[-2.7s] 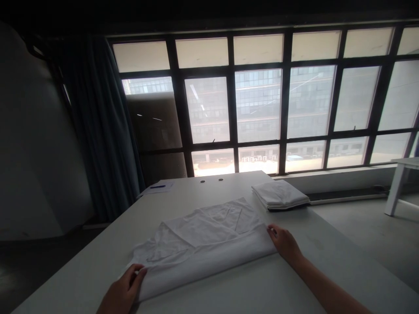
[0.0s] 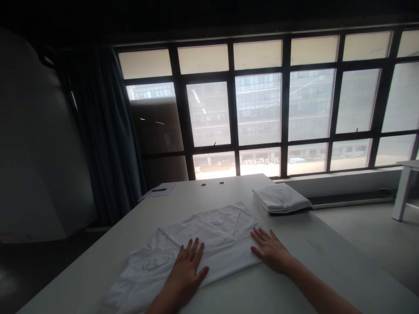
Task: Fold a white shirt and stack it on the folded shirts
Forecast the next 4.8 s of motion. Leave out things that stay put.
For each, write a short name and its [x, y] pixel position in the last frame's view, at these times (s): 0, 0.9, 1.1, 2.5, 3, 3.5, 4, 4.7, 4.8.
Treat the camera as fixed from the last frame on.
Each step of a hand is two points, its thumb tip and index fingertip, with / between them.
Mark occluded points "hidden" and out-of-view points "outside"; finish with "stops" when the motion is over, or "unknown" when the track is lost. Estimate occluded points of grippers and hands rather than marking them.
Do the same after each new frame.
white shirt: [200, 251] [213, 276] [218, 281] [222, 267] [224, 276] [225, 278] [226, 280] stops
right hand: [251, 248]/[250, 232] [294, 309]/[287, 295] [280, 268]/[291, 276] [274, 219]/[272, 221] [288, 258]/[285, 261] [294, 260]/[285, 258] [298, 266]/[294, 266] [301, 272]/[298, 273] [299, 272]/[298, 273]

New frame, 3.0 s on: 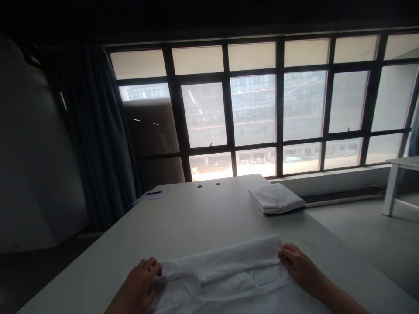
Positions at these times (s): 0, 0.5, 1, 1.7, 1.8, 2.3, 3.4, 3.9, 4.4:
white shirt: [219, 281] [221, 282] [222, 285] [223, 284] [223, 284] [223, 282] [220, 280] [232, 284] [228, 284]
left hand: [151, 288]/[161, 280] [206, 284]/[207, 272] [200, 290]/[204, 288] [207, 297]/[209, 294] [212, 304]/[209, 297] [211, 298]/[212, 300] [210, 290]/[215, 262] [226, 297]/[228, 265] [217, 286]/[217, 260]
right hand: [283, 259]/[280, 262] [289, 261]/[280, 259] [293, 267]/[289, 267] [296, 274]/[293, 274] [294, 273]/[292, 274] [287, 267]/[289, 271] [281, 259]/[283, 264] [244, 277]/[239, 255] [243, 268]/[243, 248]

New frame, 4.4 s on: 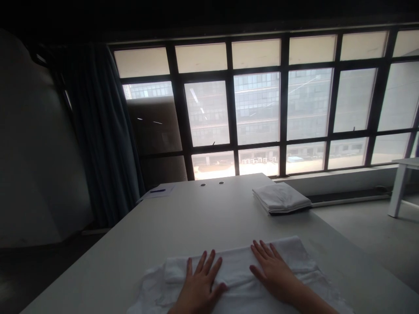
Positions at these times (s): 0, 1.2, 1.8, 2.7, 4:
white shirt: [236, 283] [235, 281] [238, 280] [228, 272] [225, 269]
left hand: [224, 285]/[223, 258] [171, 253]/[173, 257] [242, 306]/[243, 271] [221, 270]/[224, 268] [215, 285]/[206, 255]
right hand: [251, 267]/[250, 246] [295, 236]/[294, 238] [244, 297]/[237, 263] [262, 256]/[262, 257] [277, 244]/[276, 234]

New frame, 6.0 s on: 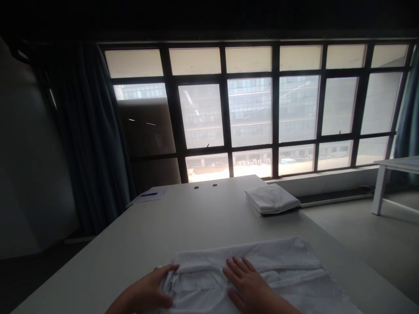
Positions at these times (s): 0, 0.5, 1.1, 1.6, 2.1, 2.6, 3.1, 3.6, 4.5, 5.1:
white shirt: [245, 281] [248, 279] [249, 278] [250, 279] [250, 277] [252, 273] [269, 278] [265, 278] [261, 277] [260, 277]
left hand: [163, 308]/[176, 267] [165, 313]/[178, 265] outside/[178, 272] outside/[181, 275] unknown
right hand: [230, 296]/[222, 271] [231, 296]/[223, 275] [231, 294]/[222, 276] [223, 312]/[218, 271] outside/[208, 264] [214, 309]/[212, 246] [242, 219]/[240, 233] [245, 251]/[243, 248] [227, 251]/[229, 252] [227, 249]/[229, 254]

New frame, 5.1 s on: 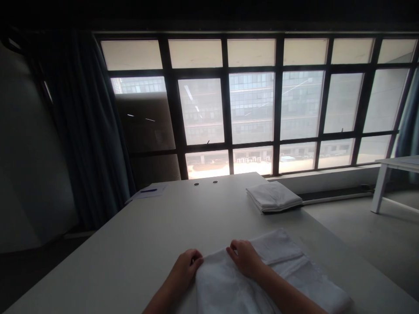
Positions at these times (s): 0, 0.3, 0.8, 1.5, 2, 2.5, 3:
white shirt: [262, 277] [261, 277] [260, 277] [261, 276] [231, 252] [227, 246] [226, 244]
left hand: [203, 258]/[202, 263] [203, 254]/[202, 264] [203, 255]/[203, 261] [224, 281]/[221, 257] [208, 255]/[202, 237] [209, 297]/[216, 287] [203, 295]/[213, 286]
right hand: [228, 248]/[229, 252] [225, 248]/[224, 252] [227, 249]/[226, 250] [226, 250]/[225, 254] [221, 264]/[218, 263] [233, 277]/[222, 267] [230, 278]/[222, 269]

